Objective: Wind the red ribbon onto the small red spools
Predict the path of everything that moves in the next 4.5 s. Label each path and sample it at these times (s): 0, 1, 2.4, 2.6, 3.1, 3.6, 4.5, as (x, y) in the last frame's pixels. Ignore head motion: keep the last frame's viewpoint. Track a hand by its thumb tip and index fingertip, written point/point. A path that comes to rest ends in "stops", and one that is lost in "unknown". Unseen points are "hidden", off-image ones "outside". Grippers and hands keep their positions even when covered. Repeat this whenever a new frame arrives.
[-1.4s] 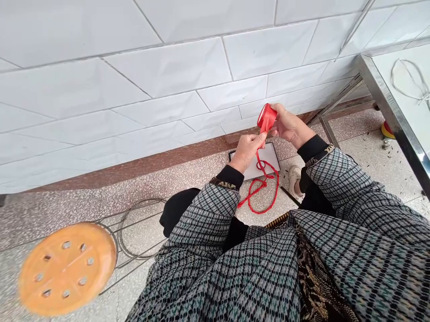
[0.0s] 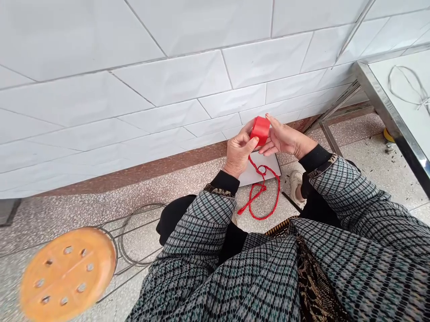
red ribbon spool: (261, 130) (266, 124) (284, 116) (280, 119) (283, 114) (283, 116) (272, 136)
left hand: (260, 136)/(248, 149) (260, 133)/(254, 143) (255, 157)/(252, 160) (250, 153)/(245, 156) (259, 152)/(263, 139) (268, 143)/(266, 150) (264, 150)/(261, 121)
right hand: (261, 108)/(254, 139) (263, 116)/(262, 117) (285, 107)/(284, 109) (281, 112)/(280, 114) (282, 106)/(281, 109) (280, 109)/(281, 109) (267, 122)/(267, 132)

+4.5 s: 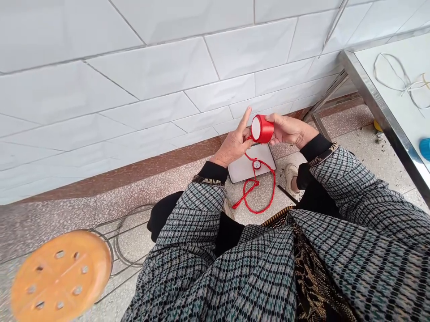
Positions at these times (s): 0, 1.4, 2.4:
red ribbon spool: (262, 129) (263, 116) (260, 125)
left hand: (255, 144)/(251, 115) (256, 131)/(252, 131) (255, 138)/(250, 128)
right hand: (256, 115)/(257, 126) (254, 107)/(261, 113) (256, 104)/(254, 128)

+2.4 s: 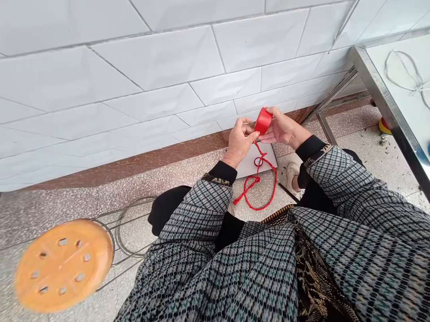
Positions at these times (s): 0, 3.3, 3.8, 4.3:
red ribbon spool: (264, 121) (358, 80) (333, 99) (328, 92)
loose length of red ribbon: (258, 177) hidden hidden (292, 175)
right hand: (262, 99)/(258, 123) (358, 71)/(351, 55) (329, 85)/(333, 81) (318, 84)/(322, 69)

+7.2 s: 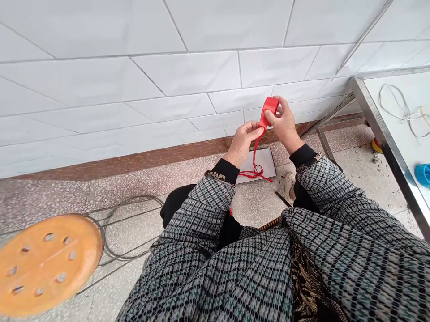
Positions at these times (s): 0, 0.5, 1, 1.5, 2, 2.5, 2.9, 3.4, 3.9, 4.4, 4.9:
red ribbon spool: (271, 109) (271, 115) (268, 120) (269, 126) (268, 132) (263, 128) (270, 123) (273, 120) (273, 121) (270, 124) (270, 127)
left hand: (266, 129)/(261, 129) (267, 125)/(265, 132) (265, 131)/(262, 133) (267, 137)/(264, 120) (270, 144)/(265, 124) (270, 136)/(263, 125) (267, 133)/(262, 135) (268, 136)/(268, 143) (264, 136)/(262, 138) (267, 137)/(267, 142) (265, 139)/(260, 141)
right hand: (264, 110)/(269, 97) (266, 107)/(269, 107) (268, 105)/(266, 118) (266, 113)/(267, 123) (263, 115)/(263, 129) (260, 122)/(260, 120) (267, 116)/(269, 115) (269, 114)/(271, 114) (270, 113)/(271, 116) (272, 110)/(270, 120) (268, 109)/(268, 124)

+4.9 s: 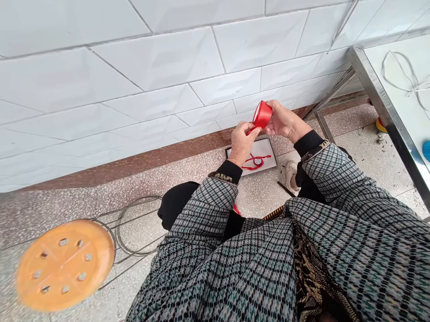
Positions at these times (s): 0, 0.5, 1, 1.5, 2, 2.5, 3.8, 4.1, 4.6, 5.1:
red ribbon spool: (263, 115) (263, 121) (255, 115) (270, 105) (268, 108) (265, 112) (267, 107) (270, 105) (264, 112) (263, 119)
loose length of red ribbon: (252, 159) (247, 161) (251, 155) (250, 161) (255, 154) (252, 163) (251, 159) (251, 159) (249, 163) (244, 165)
left hand: (259, 129)/(255, 131) (266, 134)/(254, 105) (262, 120)/(249, 106) (259, 124)/(258, 129) (267, 127)/(265, 135) (262, 128)/(259, 125) (263, 121)/(257, 122) (266, 129)/(263, 131) (264, 131)/(261, 135) (260, 133)/(253, 109)
right hand: (259, 94)/(261, 112) (257, 100)/(257, 116) (250, 111)/(252, 108) (264, 96)/(267, 98) (265, 92)/(265, 106) (264, 93)/(262, 112) (261, 98)/(263, 102) (266, 93)/(267, 99) (264, 95)/(261, 110) (262, 103)/(257, 120)

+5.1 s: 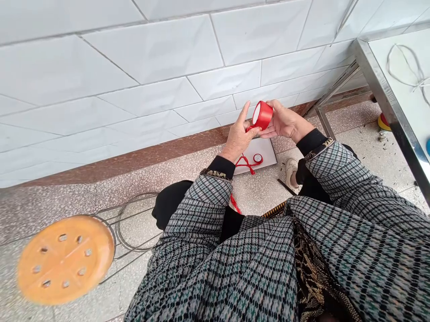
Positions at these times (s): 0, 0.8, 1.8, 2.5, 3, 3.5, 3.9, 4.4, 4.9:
red ribbon spool: (263, 115) (262, 121) (255, 122) (262, 119) (267, 129) (270, 133) (269, 145) (265, 144) (262, 121)
loose length of red ribbon: (243, 162) (246, 162) (249, 159) (237, 164) stops
left hand: (259, 130)/(253, 105) (263, 126)/(259, 114) (264, 127)/(257, 115) (239, 111)/(238, 123) (249, 121)/(251, 129) (252, 144)/(254, 139) (249, 142)/(245, 148) (249, 136)/(248, 141) (250, 127)/(247, 133)
right hand: (262, 98)/(256, 116) (262, 95)/(255, 117) (254, 100)/(249, 118) (257, 98)/(254, 116) (259, 110)/(256, 124) (260, 119)/(259, 130) (261, 147)/(260, 149) (256, 147)/(263, 146) (260, 130)/(264, 112)

